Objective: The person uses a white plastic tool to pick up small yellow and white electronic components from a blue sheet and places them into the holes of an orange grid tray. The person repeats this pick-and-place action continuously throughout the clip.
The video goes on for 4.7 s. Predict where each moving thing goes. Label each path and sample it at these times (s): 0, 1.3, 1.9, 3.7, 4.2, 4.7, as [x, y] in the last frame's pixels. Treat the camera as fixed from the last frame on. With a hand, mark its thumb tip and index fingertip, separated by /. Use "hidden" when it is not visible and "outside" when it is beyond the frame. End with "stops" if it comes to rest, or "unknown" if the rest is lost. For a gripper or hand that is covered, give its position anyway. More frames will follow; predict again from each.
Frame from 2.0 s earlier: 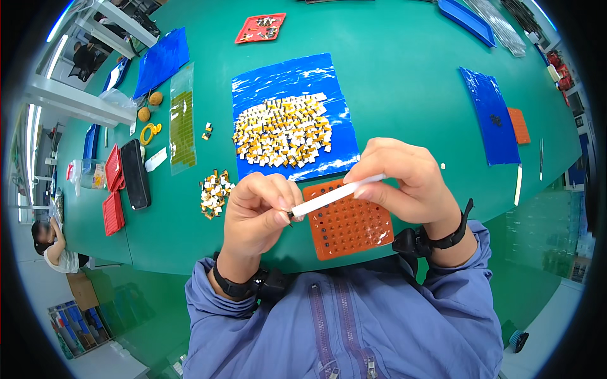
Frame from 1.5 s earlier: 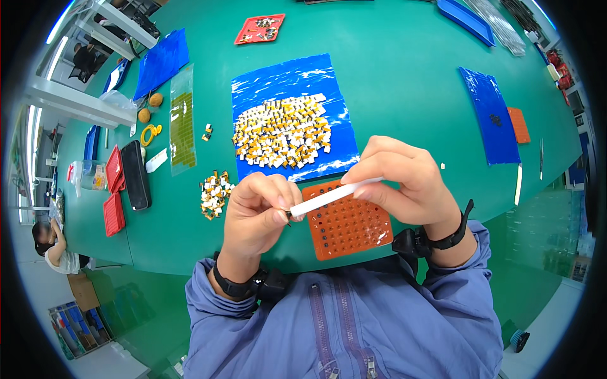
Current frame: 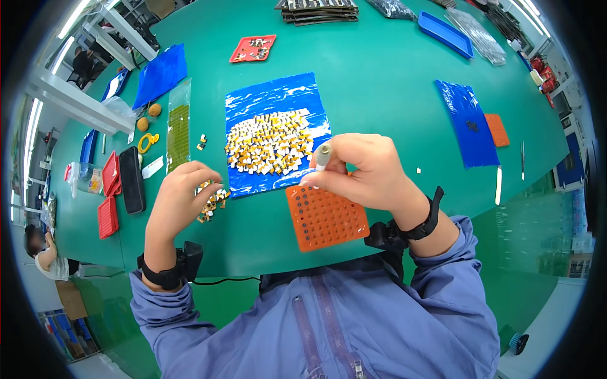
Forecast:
white plastic pen-like tool: [320, 167] [331, 172] [321, 182] stops
left hand: [217, 187]/[216, 180] [265, 190]/[264, 185] [268, 195]/[265, 193] unknown
right hand: [310, 175]/[330, 166] [342, 178]/[342, 165] [336, 178]/[335, 172] [335, 180]/[333, 169] [334, 183]/[334, 171] [334, 188]/[332, 177]

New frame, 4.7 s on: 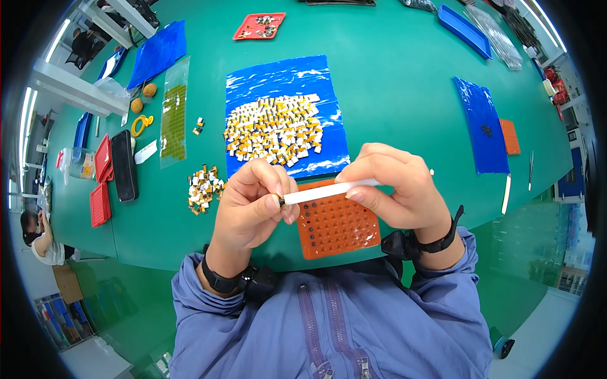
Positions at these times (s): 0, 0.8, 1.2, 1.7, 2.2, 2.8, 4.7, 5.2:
white plastic pen-like tool: [334, 189] [343, 194] [340, 200] [340, 201] [344, 201] [345, 199] [341, 208] [361, 151]
small yellow and white component: [281, 201] [283, 206] [286, 211] [290, 210] [290, 212] [285, 213] [291, 217] hidden
left hand: [271, 198]/[272, 193] [274, 200]/[273, 196] [278, 205]/[278, 203] [280, 204]/[280, 201] [281, 206]/[281, 201] [276, 208]/[275, 202] [283, 214]/[279, 206] [231, 171]/[227, 167]
right hand: [348, 192]/[347, 180] [354, 196]/[352, 187] [351, 201]/[349, 194] [348, 202]/[347, 196] [349, 204]/[351, 195] [350, 203]/[352, 190] [351, 205]/[346, 202] [367, 157]/[365, 143]

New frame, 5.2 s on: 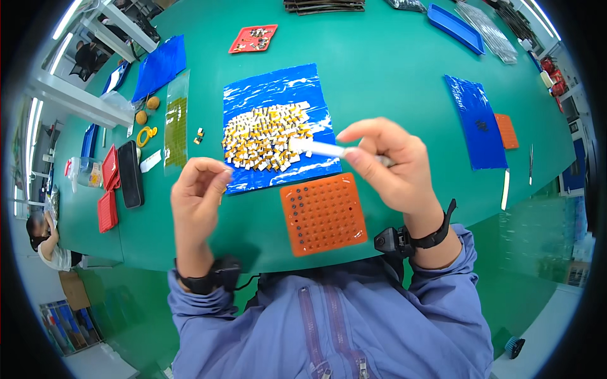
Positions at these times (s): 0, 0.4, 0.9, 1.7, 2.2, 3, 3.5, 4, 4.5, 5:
white plastic pen-like tool: [340, 152] [357, 130] [359, 123] [313, 170] [329, 167] [312, 178] [301, 179] stops
small yellow and white component: hidden hidden hidden [255, 164] [254, 187] [259, 202] [252, 200] [246, 198] [244, 197] [253, 197]
left hand: [226, 176]/[223, 172] [255, 167]/[253, 158] [307, 156]/[307, 147] [249, 161]/[249, 158] [249, 184]/[247, 183] [251, 201]/[251, 197] [247, 197]/[244, 193] [242, 193]/[239, 191] [240, 193]/[237, 190] [246, 196]/[246, 191]
right hand: [347, 156]/[344, 143] [367, 138]/[367, 130] [365, 132]/[367, 125] [297, 178]/[318, 168] [332, 174]/[332, 162] [327, 174]/[322, 167] [318, 178]/[314, 168] [313, 180]/[311, 168] [312, 177]/[311, 171] [316, 180]/[317, 173]

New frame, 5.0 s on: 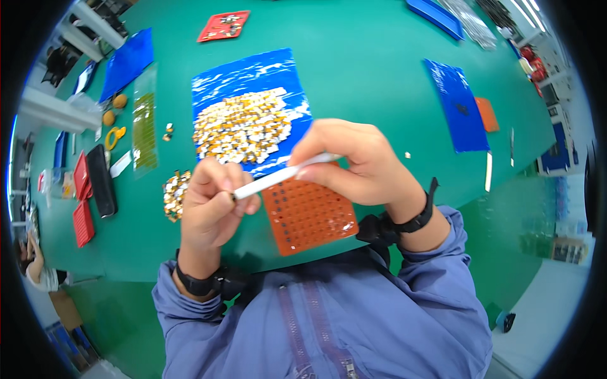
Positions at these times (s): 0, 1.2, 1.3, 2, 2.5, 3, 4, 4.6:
white plastic pen-like tool: [285, 173] [314, 180] [314, 182] [319, 171] [344, 117] [348, 115] [375, 97] [380, 98]
small yellow and white component: [232, 196] [230, 173] [230, 173] [229, 173] hidden hidden hidden hidden
left hand: [225, 195]/[224, 190] [223, 173]/[222, 173] [223, 174]/[222, 173] [222, 173]/[221, 172] [174, 143]/[171, 145] [170, 140]/[167, 139] [86, 204]/[83, 200] [90, 193]/[88, 190]
right hand: [301, 172]/[301, 164] [307, 192]/[315, 180] [298, 200]/[312, 184] [302, 181]/[321, 169] [356, 86]/[346, 102] [355, 87]/[347, 101] [389, 70]/[380, 84] [396, 70]/[387, 84]

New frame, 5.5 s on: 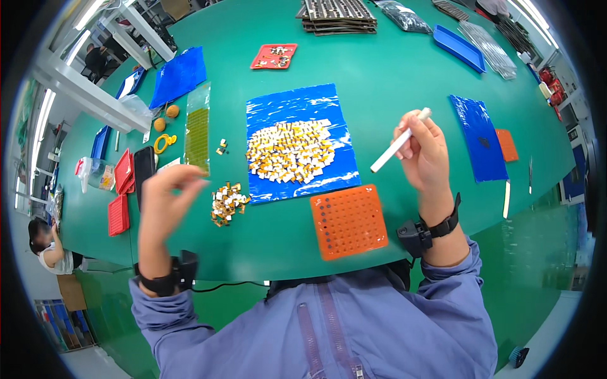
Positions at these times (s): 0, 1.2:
white plastic pen-like tool: [400, 141] [356, 176]
left hand: [201, 183]/[199, 173] [292, 187]/[289, 186]
right hand: [414, 116]/[405, 126] [371, 179]/[368, 168]

